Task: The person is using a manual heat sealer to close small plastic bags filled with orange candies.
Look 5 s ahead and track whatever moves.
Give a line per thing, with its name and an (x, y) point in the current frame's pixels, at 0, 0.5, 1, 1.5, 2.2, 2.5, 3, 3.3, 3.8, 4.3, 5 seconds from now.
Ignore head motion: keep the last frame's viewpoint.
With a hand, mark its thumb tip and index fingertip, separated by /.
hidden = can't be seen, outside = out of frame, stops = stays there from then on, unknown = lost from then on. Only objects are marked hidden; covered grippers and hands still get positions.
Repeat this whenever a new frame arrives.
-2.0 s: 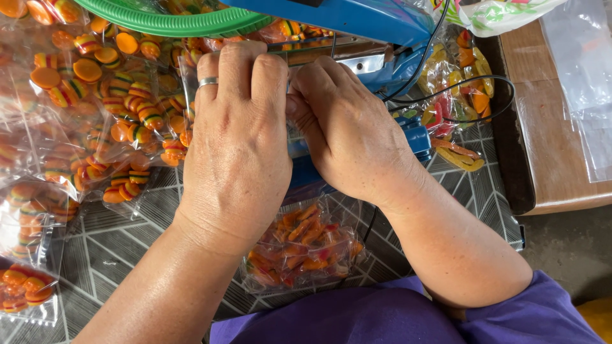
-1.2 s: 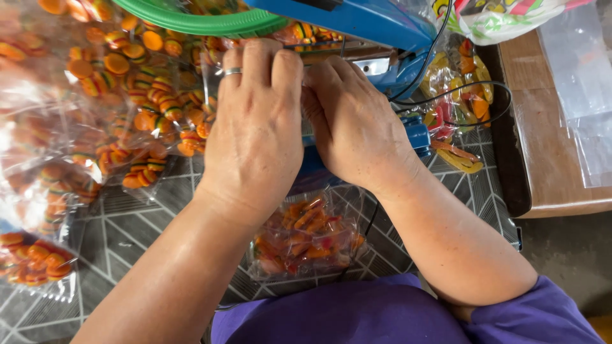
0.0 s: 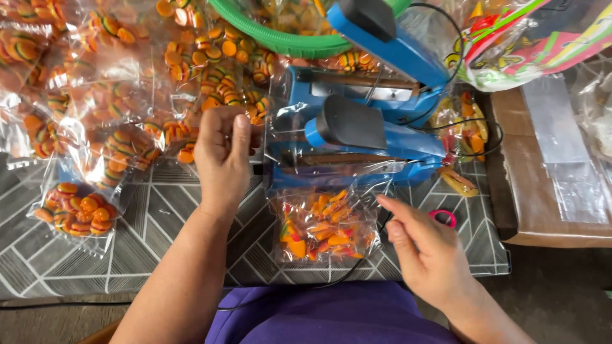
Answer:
clear bag of orange and red candies: (323, 222) (309, 222) (322, 222) (317, 222) (323, 222) (324, 220) (313, 214) (303, 229) (305, 207) (326, 234) (309, 217)
left hand: (240, 119)/(243, 119) (240, 125)/(239, 117) (239, 127)/(238, 117) (244, 131)/(264, 149) (277, 156)/(280, 168) (285, 156)/(286, 168) (281, 151)/(274, 169) (255, 210)/(258, 211) (367, 326)/(370, 307) (266, 196)/(271, 201) (273, 126)/(273, 126)
right hand: (395, 226)/(384, 200) (333, 206)/(316, 159) (379, 197)/(378, 152) (352, 202)/(346, 152) (401, 194)/(397, 183) (401, 190)/(394, 182) (397, 181)/(382, 188) (389, 229)/(395, 218) (354, 307)/(347, 249) (410, 201)/(390, 191) (330, 208)/(360, 154)

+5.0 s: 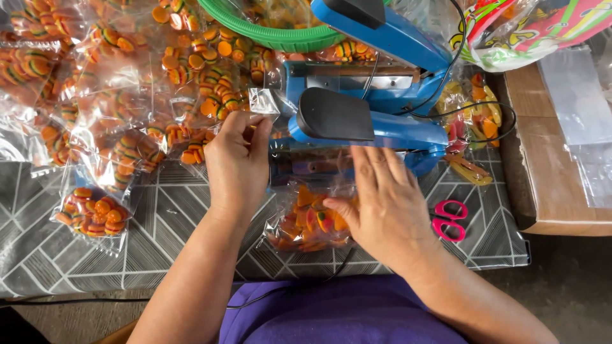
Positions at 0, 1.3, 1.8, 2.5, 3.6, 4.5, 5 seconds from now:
clear bag of orange and red candies: (311, 212) (346, 222) (346, 223) (317, 223) (321, 224) (332, 226) (313, 226)
left hand: (265, 124)/(266, 123) (364, 254)/(358, 184) (378, 249)/(375, 175) (304, 202)/(273, 196) (258, 181)/(236, 178) (343, 207)/(337, 155) (279, 174)/(259, 120)
right hand: (326, 203)/(355, 147) (363, 206)/(361, 209) (376, 203)/(383, 191) (315, 199)/(323, 194) (369, 172)/(346, 174) (348, 190)/(354, 154) (422, 180)/(412, 157)

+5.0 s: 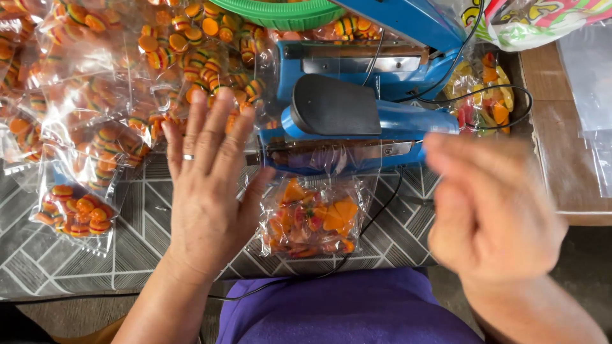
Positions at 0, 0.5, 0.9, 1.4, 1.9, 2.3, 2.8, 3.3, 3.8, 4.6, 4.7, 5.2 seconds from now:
blue heat sealer with black handle: (363, 127) (349, 136) (342, 138) (346, 138) (348, 137) (347, 137) (344, 136) (343, 137) (343, 140) (361, 137) stops
left hand: (274, 168)/(249, 108) (318, 63)/(343, 12) (331, 80)/(343, 52) (306, 92)/(338, 51) (307, 93)/(333, 53) (307, 91)/(334, 52) (305, 90)/(333, 51) (313, 84)/(333, 51) (167, 62)/(144, 18) (218, 118)/(222, 113) (224, 117)/(233, 127) (228, 117)/(238, 141)
right hand: (436, 179)/(424, 150) (348, 93)/(355, 44) (335, 97)/(352, 47) (325, 97)/(347, 51) (330, 96)/(345, 54) (331, 94)/(346, 52) (334, 92)/(348, 52) (336, 92)/(348, 51) (339, 94)/(346, 61) (370, 199)/(362, 181) (358, 195)/(346, 163) (352, 191)/(343, 135)

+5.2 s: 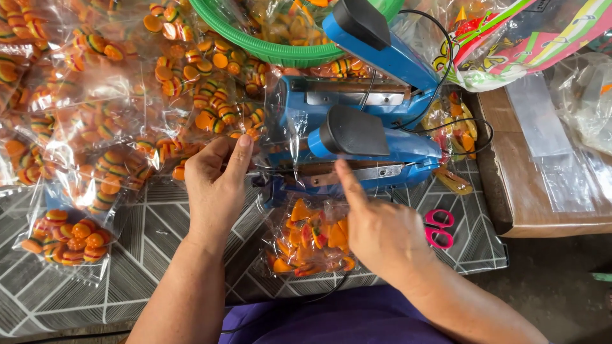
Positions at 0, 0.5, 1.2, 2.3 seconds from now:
clear bag of orange and red candies: (311, 234) (312, 236) (313, 234) (388, 278)
left hand: (245, 139)/(251, 162) (252, 150)/(245, 178) (280, 166)/(289, 181) unknown
right hand: (353, 208)/(343, 157) (368, 207)/(358, 157) (375, 193)/(364, 193) (458, 328)/(395, 271)

